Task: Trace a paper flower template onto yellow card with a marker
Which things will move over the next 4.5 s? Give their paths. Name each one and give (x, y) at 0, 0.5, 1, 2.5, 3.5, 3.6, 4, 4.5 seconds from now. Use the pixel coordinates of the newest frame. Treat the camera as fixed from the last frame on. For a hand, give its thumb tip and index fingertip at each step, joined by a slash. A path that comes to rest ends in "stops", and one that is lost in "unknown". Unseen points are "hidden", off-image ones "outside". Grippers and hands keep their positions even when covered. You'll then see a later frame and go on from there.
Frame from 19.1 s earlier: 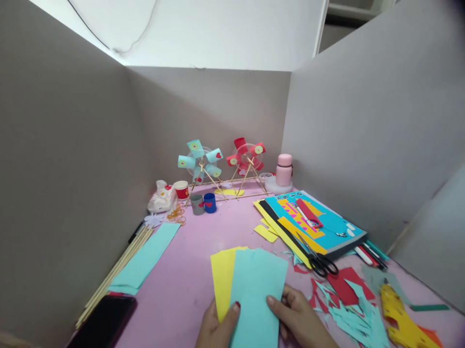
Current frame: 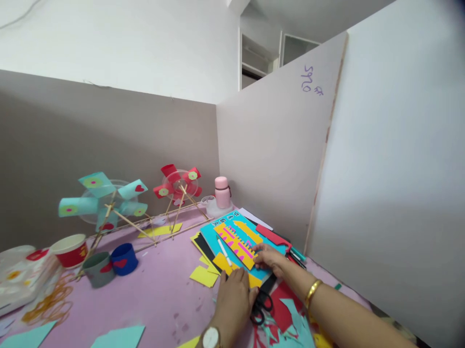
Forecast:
orange and pink paper castle cutout: (236, 244) (237, 244) (235, 240) (225, 235) (216, 228) (215, 227) (207, 215) (205, 214)
left hand: (256, 285)/(253, 278) (256, 287)/(253, 279) (253, 267)/(248, 260) (223, 232)/(221, 233) (211, 221)/(209, 221) (210, 219)/(208, 218) (200, 207)/(197, 206) (198, 205)/(195, 205)
right hand: (250, 251)/(250, 251) (248, 255)/(247, 256) (249, 253)/(248, 255) (239, 267)/(237, 254) (221, 258)/(221, 247) (222, 257)/(220, 246) (219, 254)/(217, 241) (215, 249)/(216, 240)

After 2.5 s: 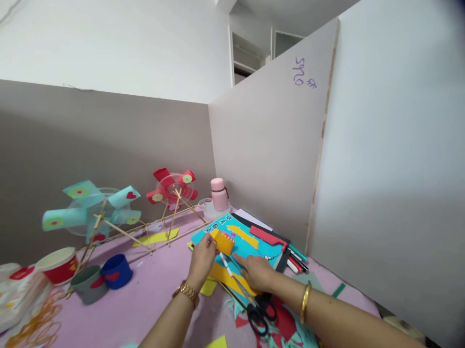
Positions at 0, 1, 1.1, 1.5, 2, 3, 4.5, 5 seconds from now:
orange and pink paper castle cutout: (223, 241) (213, 234) (212, 233) (202, 220) (200, 220) (208, 341) outside outside
black-handled scissors: (254, 311) (254, 311) (254, 311) (254, 311) (254, 311) (218, 306) (248, 307) (241, 316)
left hand: (220, 238)/(219, 238) (207, 227)/(205, 226) (207, 225)/(204, 224) (195, 213)/(192, 212) (192, 211)/(189, 212) outside/(135, 330) (189, 347)/outside unknown
right hand: (239, 273)/(236, 260) (220, 265)/(219, 253) (221, 263)/(219, 252) (218, 260)/(215, 247) (213, 256)/(214, 246) (209, 330)/(218, 346) (253, 296)/(248, 308) (237, 341)/outside

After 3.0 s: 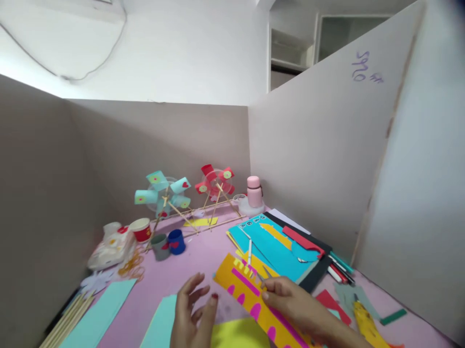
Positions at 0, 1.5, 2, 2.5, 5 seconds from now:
orange and pink paper castle cutout: (256, 303) (265, 317) (241, 338) (240, 321) (202, 320)
black-handled scissors: (262, 280) (285, 292) (281, 295) (283, 293) (289, 282)
left hand: (211, 294)/(200, 279) (238, 304)/(235, 307) unknown
right hand: (257, 294)/(263, 310) (295, 280)/(288, 291) (280, 310)/(286, 323) (282, 294)/(282, 309) (291, 289)/(289, 272)

